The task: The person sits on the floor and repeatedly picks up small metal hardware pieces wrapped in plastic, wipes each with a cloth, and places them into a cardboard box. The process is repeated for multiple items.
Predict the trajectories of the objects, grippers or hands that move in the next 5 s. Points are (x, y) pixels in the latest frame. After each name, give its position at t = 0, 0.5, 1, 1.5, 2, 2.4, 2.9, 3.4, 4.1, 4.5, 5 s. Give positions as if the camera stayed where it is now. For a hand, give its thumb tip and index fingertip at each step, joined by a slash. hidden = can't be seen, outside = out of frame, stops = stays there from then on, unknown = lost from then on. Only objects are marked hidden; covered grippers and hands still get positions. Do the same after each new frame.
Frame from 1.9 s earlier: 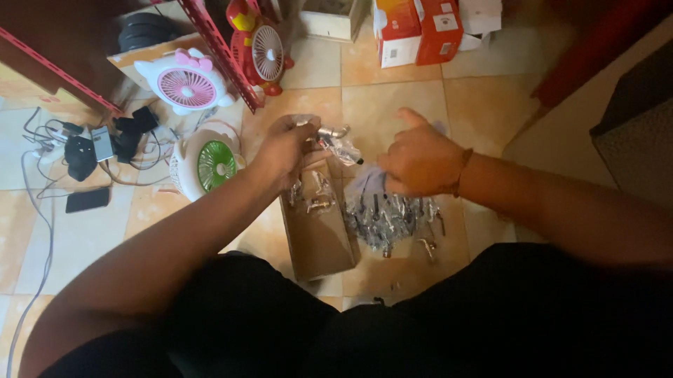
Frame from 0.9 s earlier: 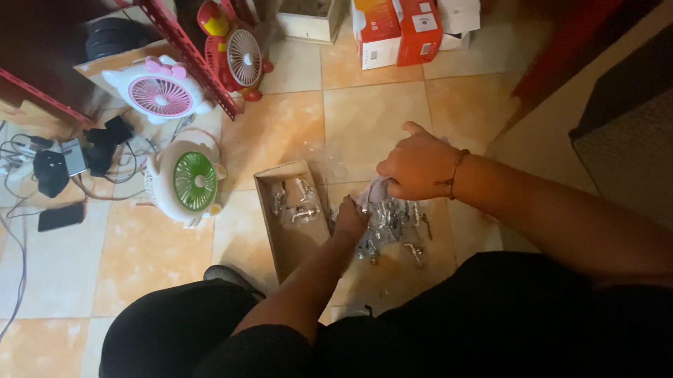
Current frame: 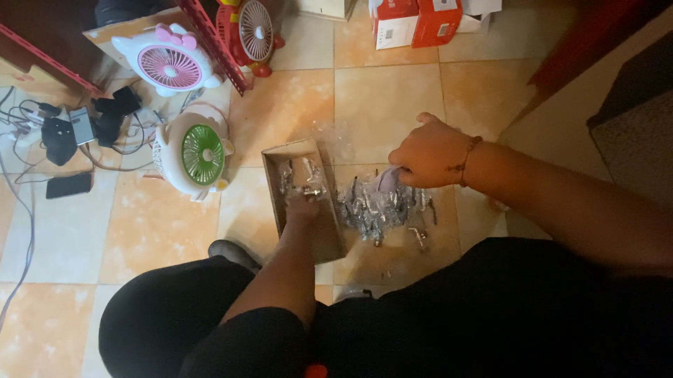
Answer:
purple-grey cloth: (388, 181) (390, 182) (389, 182) (388, 182) (398, 171) (395, 154) (397, 160) (347, 144) (408, 112) (364, 137) (385, 200)
plastic-wrapped metal tap: (312, 192) (312, 192) (320, 198) (315, 191) (307, 179) (320, 186) (326, 177) (342, 193) (341, 155) (360, 150) (350, 194)
left hand: (318, 201)/(308, 196) (322, 189)/(314, 191) (322, 201)/(301, 192) (331, 208)/(326, 211) (307, 176)/(303, 179) (309, 187)/(322, 162) (331, 178)/(337, 157) (336, 174)/(350, 142) (330, 151)/(343, 116) (367, 177)/(363, 131) (358, 154)/(352, 161)
right hand: (408, 172)/(416, 171) (409, 175)/(417, 173) (405, 178)/(413, 173) (405, 173)/(411, 170) (414, 171)/(396, 157) (400, 140)/(401, 136) (405, 182)/(402, 144) (362, 182)/(351, 122) (425, 89)/(396, 97) (366, 146)/(359, 140) (361, 171)/(377, 189)

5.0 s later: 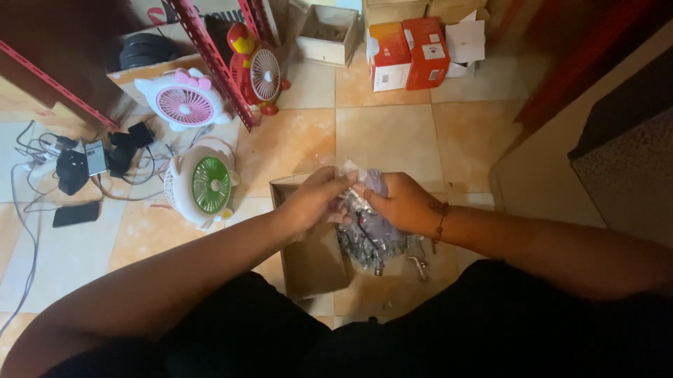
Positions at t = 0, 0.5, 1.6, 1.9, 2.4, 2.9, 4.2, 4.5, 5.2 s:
purple-grey cloth: (381, 215) (380, 159) (395, 160) (376, 176) (398, 160) (414, 162) (406, 191) (420, 181) (424, 176)
plastic-wrapped metal tap: (352, 191) (332, 164) (313, 150) (343, 148) (365, 128) (373, 136) (379, 168) (370, 194) (378, 218)
left hand: (356, 173)/(351, 180) (311, 150)/(313, 156) (303, 144)/(303, 149) (316, 127)/(323, 139) (370, 144)/(361, 132) (360, 148)/(357, 137) (375, 160)/(373, 159) (359, 191)/(354, 194) (388, 237)/(393, 218)
right hand: (358, 188)/(373, 205) (388, 154)/(378, 158) (398, 139)/(394, 145) (367, 159)/(367, 164) (386, 149)/(389, 144) (383, 168)/(393, 127) (394, 143)/(395, 147) (420, 136)/(415, 137) (424, 137)/(418, 140)

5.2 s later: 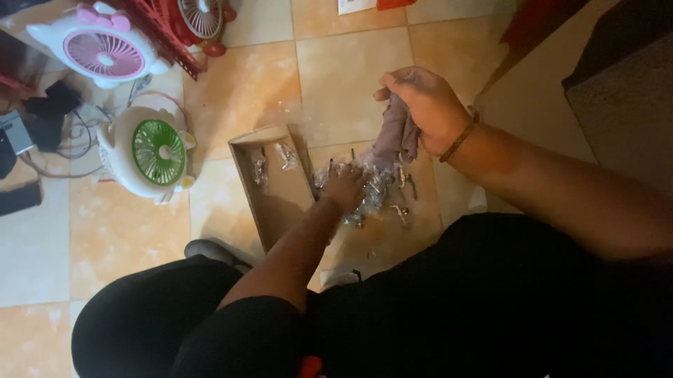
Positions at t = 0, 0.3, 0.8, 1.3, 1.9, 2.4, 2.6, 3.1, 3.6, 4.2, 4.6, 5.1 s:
purple-grey cloth: (395, 131) (393, 129) (402, 134) (398, 128) (387, 143) (417, 165) (374, 145) (299, 113) (292, 137) (340, 150) (339, 172) (351, 139)
plastic-wrapped metal tap: (286, 155) (286, 155) (286, 155) (286, 155) (277, 155) (259, 149) (277, 160) (293, 192) hidden (279, 207) (262, 231) (300, 200)
left hand: (365, 193)/(369, 172) (355, 171)/(347, 148) (256, 150)/(279, 147) (298, 136)/(305, 154) (290, 174)/(287, 170) (265, 127)/(258, 135) (279, 152)/(284, 135) (316, 157)/(319, 139) (292, 187)/(316, 139) (322, 146)/(320, 112) (302, 123)/(301, 110) (281, 108)/(278, 99)
right hand: (392, 83)/(386, 86) (389, 81)/(383, 84) (396, 84)/(391, 89) (393, 80)/(389, 88) (382, 87)/(375, 106) (376, 135)/(390, 139) (379, 136)/(372, 111) (324, 162)/(300, 111) (315, 163)/(273, 145) (339, 135)/(346, 119) (331, 134)/(322, 134) (358, 86)/(343, 94)

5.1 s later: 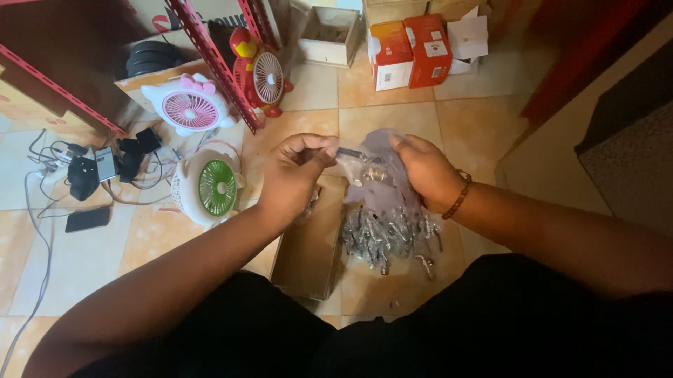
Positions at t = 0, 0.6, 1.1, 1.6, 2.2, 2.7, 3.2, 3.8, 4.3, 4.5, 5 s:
purple-grey cloth: (384, 178) (327, 172) (380, 149) (368, 213) (417, 147) (424, 140) (423, 142) (418, 143) (411, 135) (412, 130) (415, 141)
plastic-wrapped metal tap: (366, 169) (315, 191) (382, 204) (377, 194) (367, 171) (370, 223) (375, 219) hidden hidden hidden hidden
plastic-wrapped metal tap: (312, 202) (312, 202) (312, 202) (312, 202) (312, 202) (312, 202) (312, 202) (312, 202) (303, 204) (306, 200) (316, 186)
left hand: (333, 148)/(331, 142) (329, 174)/(334, 166) (339, 179)/(340, 175) (341, 169)/(342, 159) (335, 164)/(334, 161) (372, 212)/(367, 209) (370, 208)/(361, 213) (332, 210)/(311, 203) (327, 214)/(325, 215) (326, 215)/(321, 214) (319, 216)/(315, 217)
right hand: (392, 137)/(380, 144) (353, 200)/(341, 194) (396, 137)/(396, 127) (370, 176)/(364, 181) (440, 111)/(425, 126) (441, 106)/(433, 116) (436, 110)/(431, 124) (425, 116)/(417, 124) (421, 111)/(406, 115) (419, 101)/(412, 105) (407, 113)/(405, 115)

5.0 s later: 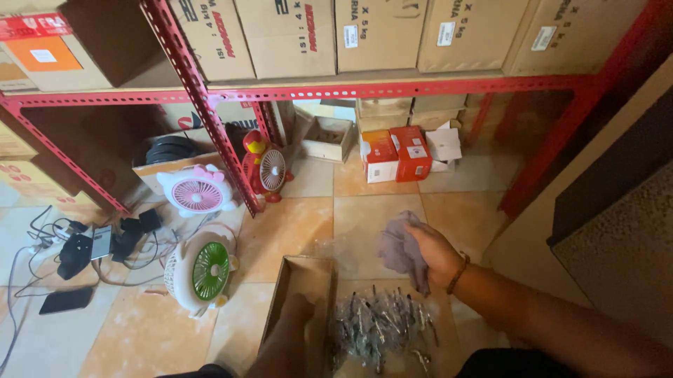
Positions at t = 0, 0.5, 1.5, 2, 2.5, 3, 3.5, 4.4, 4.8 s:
purple-grey cloth: (402, 248) (385, 256) (342, 283) (385, 316) (379, 298) (370, 305) (370, 300) (358, 310) (371, 310)
plastic-wrapped metal tap: (307, 281) (321, 265) (341, 286) (359, 255) (309, 231) (337, 244) (331, 240) (341, 317) (352, 298)
left hand: (307, 311)/(302, 312) (307, 270)/(302, 265) (341, 288)/(352, 264) (343, 271)/(352, 259) (301, 227)/(310, 232) (329, 242)/(334, 249) (349, 255)/(353, 257) (348, 305)/(350, 312) (345, 298)/(348, 314)
right hand: (394, 224)/(392, 223) (388, 244)/(391, 234) (353, 302)/(340, 262) (378, 255)/(373, 264) (375, 254)/(368, 256) (356, 284)/(357, 277) (364, 279)/(372, 274) (372, 327)/(344, 278) (362, 288)/(368, 282)

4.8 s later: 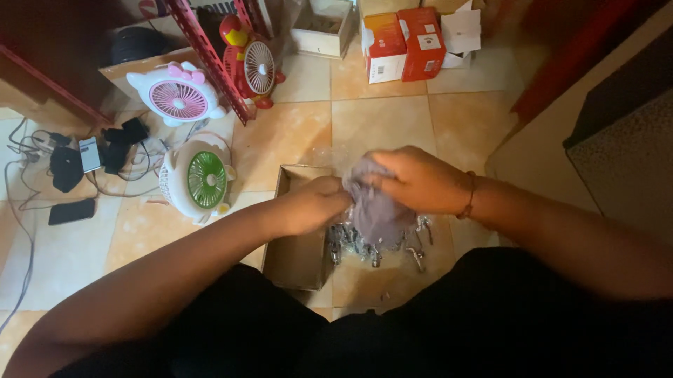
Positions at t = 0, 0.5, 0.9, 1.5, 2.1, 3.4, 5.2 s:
purple-grey cloth: (376, 205) (374, 126) (372, 142) (378, 139) (387, 153) (416, 117) hidden
plastic-wrapped metal tap: (355, 194) (351, 123) (348, 143) (329, 145) (339, 138) (367, 210) hidden
left hand: (349, 195)/(352, 211) (339, 146)/(362, 143) (352, 161)/(348, 175) (318, 121)/(319, 120) (321, 117)/(317, 114) (375, 218)/(361, 204) (224, 287)/(221, 282)
right hand: (367, 183)/(373, 177) (361, 153)/(346, 123) (355, 170)/(361, 150) (381, 128)/(370, 156) (368, 135)/(373, 154) (418, 103)/(412, 117) (383, 220)/(378, 197)

